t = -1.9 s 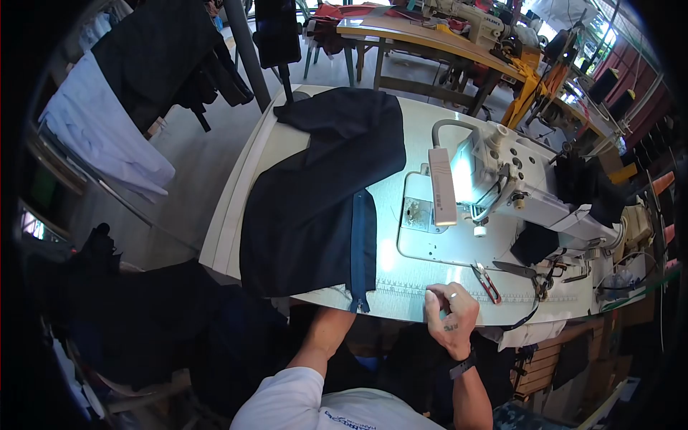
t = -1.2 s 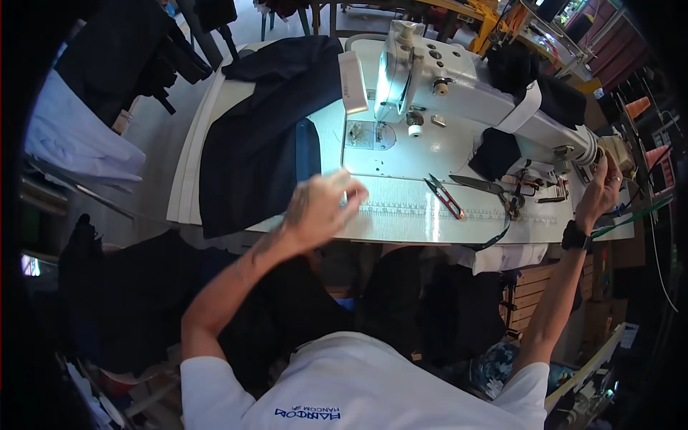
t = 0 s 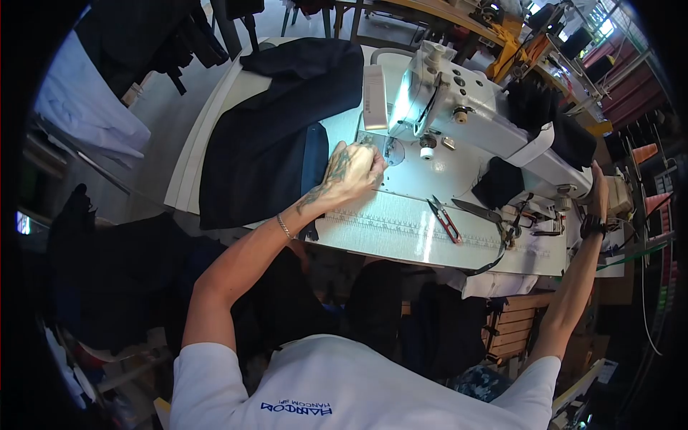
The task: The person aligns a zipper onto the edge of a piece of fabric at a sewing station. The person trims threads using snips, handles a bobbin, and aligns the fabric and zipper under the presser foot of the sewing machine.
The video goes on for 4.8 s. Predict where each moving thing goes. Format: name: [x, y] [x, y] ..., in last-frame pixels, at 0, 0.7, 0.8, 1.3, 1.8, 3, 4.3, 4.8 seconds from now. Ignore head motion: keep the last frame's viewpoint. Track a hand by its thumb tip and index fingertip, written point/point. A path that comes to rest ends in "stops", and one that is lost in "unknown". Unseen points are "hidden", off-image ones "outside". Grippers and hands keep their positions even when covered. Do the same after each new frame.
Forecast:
dark navy fabric piece: [274, 134] [274, 134] [274, 134] [274, 134] [274, 134] [311, 151] [320, 139] [319, 126]
blue zipper: [310, 172] [310, 172] [310, 172] [310, 172] [310, 172] [368, 226] [380, 186] [383, 168]
left hand: [382, 165]/[374, 167] [391, 201]/[387, 199] [392, 207]/[388, 205] [392, 209]/[387, 207] [377, 186]/[380, 186] [364, 206]/[370, 176] [372, 208]/[372, 189] [377, 179]/[375, 159]
right hand: [601, 169]/[594, 161] [605, 168]/[603, 170] [609, 187]/[605, 185] [390, 149]/[399, 150] [400, 176]/[390, 163] [380, 218]/[383, 192] [389, 207]/[391, 182] [393, 189]/[393, 171]

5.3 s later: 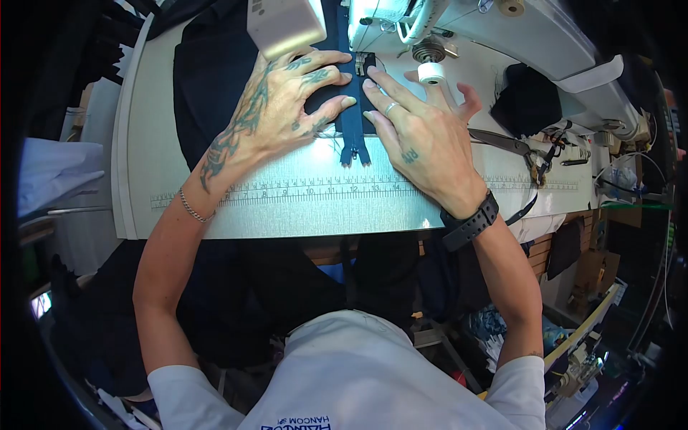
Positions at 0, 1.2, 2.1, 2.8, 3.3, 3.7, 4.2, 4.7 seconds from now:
dark navy fabric piece: [237, 59] [238, 39] [247, 45] [247, 60] [251, 63] [252, 62] [240, 53] [241, 34]
blue zipper: [348, 88] [351, 76] [350, 75] [350, 80] [350, 80] [352, 80] [355, 88] [361, 82]
left hand: [346, 103]/[339, 81] [348, 97]/[344, 76] [333, 121]/[341, 106] [322, 138]/[334, 120] [329, 146]/[344, 121] [332, 157]/[345, 120] [332, 148]/[343, 116] [327, 107]/[341, 89]
right hand: [376, 118]/[369, 89] [443, 95]/[394, 62] [379, 163]/[368, 139] [391, 158]/[359, 132] [392, 161]/[363, 132] [391, 168]/[365, 136] [379, 162]/[366, 129] [377, 125]/[367, 96]

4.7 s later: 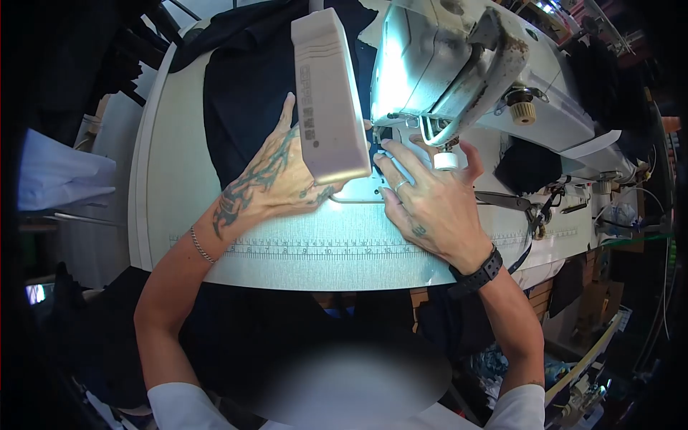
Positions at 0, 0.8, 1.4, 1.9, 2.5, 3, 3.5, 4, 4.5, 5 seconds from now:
dark navy fabric piece: [263, 86] [274, 64] [265, 53] [221, 100] [221, 124] [237, 186] [235, 181] [243, 165] [237, 176] [241, 178]
blue zipper: [376, 145] [367, 105] [337, 85] [278, 133] [299, 169] [317, 232] [313, 242] [311, 238] [310, 244] hidden
red thread snips: [472, 249] [472, 249] [472, 249] [447, 235] [382, 224] [370, 255] [351, 267] [361, 252] [349, 246] [358, 277]
sewing machine handwheel: [632, 172] [628, 151] [628, 170] stops
left hand: [345, 171]/[358, 151] [364, 113]/[343, 94] [332, 90]/[320, 90] [265, 139]/[257, 141] [288, 211]/[289, 177] [305, 281]/[306, 253] [310, 229]/[315, 215] [299, 206]/[305, 213] [313, 226]/[309, 214] [218, 237]/[251, 219]
right hand: [391, 191]/[383, 162] [633, 141]/[629, 129] [637, 203]/[637, 188] [464, 231]/[461, 216] [385, 220]/[395, 202] [369, 253]/[376, 232] [362, 267]/[359, 248] [366, 257]/[368, 239] [359, 248]/[360, 234] [361, 283]/[363, 259]

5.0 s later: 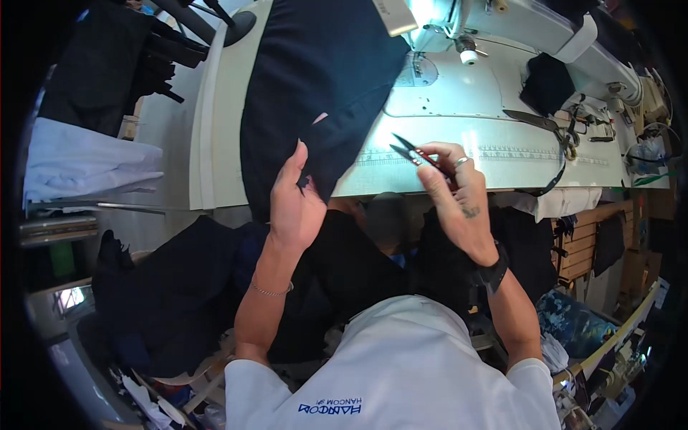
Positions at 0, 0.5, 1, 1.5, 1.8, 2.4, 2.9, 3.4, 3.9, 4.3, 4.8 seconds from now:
dark navy fabric piece: [314, 95] [307, 93] [309, 89] [312, 92] [320, 88] [345, 113] [345, 102] [348, 95] [338, 98] [338, 90] [333, 82]
blue zipper: hidden hidden hidden [388, 152] [397, 157] [410, 154] [415, 153] [421, 139] [422, 136] [422, 133] [422, 129]
red thread snips: [419, 157] [365, 141] [363, 133] [475, 127] [493, 127] stops
left hand: [292, 143]/[320, 132] [284, 140]/[320, 127] [285, 143]/[321, 128] [376, 175]/[381, 144] [388, 142]/[381, 114] [344, 77]/[339, 63] [409, 130]/[407, 98] [414, 108]/[411, 80] [412, 106]/[411, 78] [412, 104]/[411, 77] [409, 98]/[410, 71]
right hand: [422, 167]/[421, 150] [368, 153]/[369, 138] [374, 143]/[371, 132] [467, 142]/[472, 121] [410, 171]/[408, 143] [422, 163]/[426, 132] [428, 152]/[428, 114] [431, 127]/[428, 90] [432, 130]/[426, 96] [433, 132]/[427, 99] [435, 125]/[424, 91]

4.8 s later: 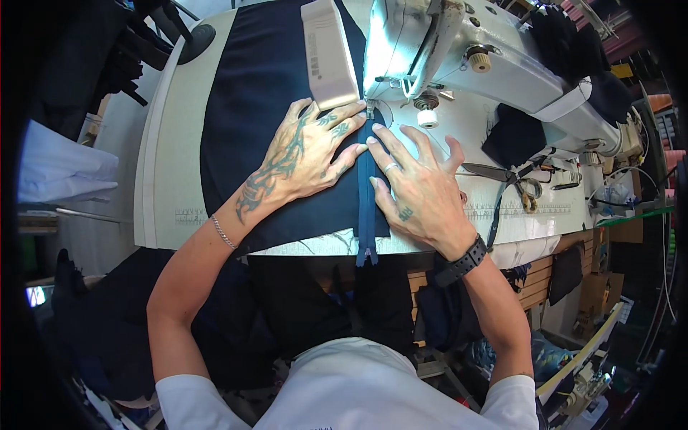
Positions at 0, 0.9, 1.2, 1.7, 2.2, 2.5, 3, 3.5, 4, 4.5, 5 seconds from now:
dark navy fabric piece: [274, 127] [289, 139] [288, 141] [284, 117] [275, 85] [273, 65] [277, 63] [275, 58] [280, 58] [241, 52] [227, 77]
blue zipper: [367, 185] [367, 177] [366, 178] [364, 160] [365, 128] [365, 109] [368, 111] [367, 93] [362, 110] [282, 72] [268, 104]
red thread snips: [462, 197] [462, 197] [462, 197] [462, 197] [462, 197] [462, 197] [462, 197] [462, 197] [462, 197] [423, 192] [309, 129]
left hand: [356, 149]/[362, 117] [360, 217]/[361, 183] [357, 223]/[361, 188] [357, 185]/[357, 153] [358, 143]/[356, 113] [358, 116]/[347, 90] [341, 92]/[344, 71] [366, 95]/[343, 67] [356, 87]/[347, 80] [263, 56]/[255, 64] [243, 94]/[239, 100]
right hand: [381, 182]/[374, 142] [394, 262]/[375, 230] [394, 271]/[375, 240] [395, 236]/[375, 204] [396, 189]/[376, 157] [394, 166]/[377, 136] [520, 220]/[514, 185] [611, 121]/[610, 108] [634, 160]/[630, 144] [433, 195]/[431, 178] [321, 137]/[318, 118]

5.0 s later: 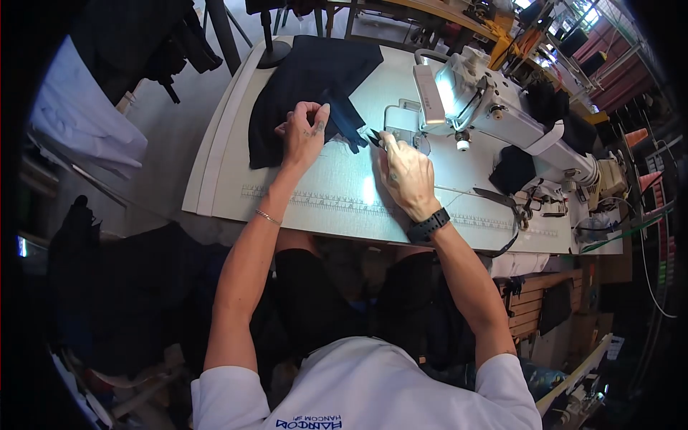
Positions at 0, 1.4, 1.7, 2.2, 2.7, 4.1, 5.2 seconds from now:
dark navy fabric piece: [310, 91] [338, 154] [344, 149] [352, 158] [352, 158] [307, 147] [338, 137]
blue zipper: [342, 121] [378, 207] [379, 222] [396, 221] [396, 221] [371, 196] [381, 222]
red thread snips: [381, 144] [420, 170] [426, 168] [442, 189] [423, 187] [467, 197] [467, 197]
left hand: [329, 107]/[318, 112] [380, 213]/[369, 203] [404, 194]/[401, 174] [419, 167]/[409, 172] [410, 160]/[404, 159] [350, 170]/[371, 160] [383, 201]/[383, 170]
right hand: [384, 152]/[384, 139] [401, 171]/[408, 188] [411, 170]/[419, 180] [440, 188]/[432, 195] [425, 184]/[426, 192] [372, 216]/[390, 209] [396, 223]/[397, 208]

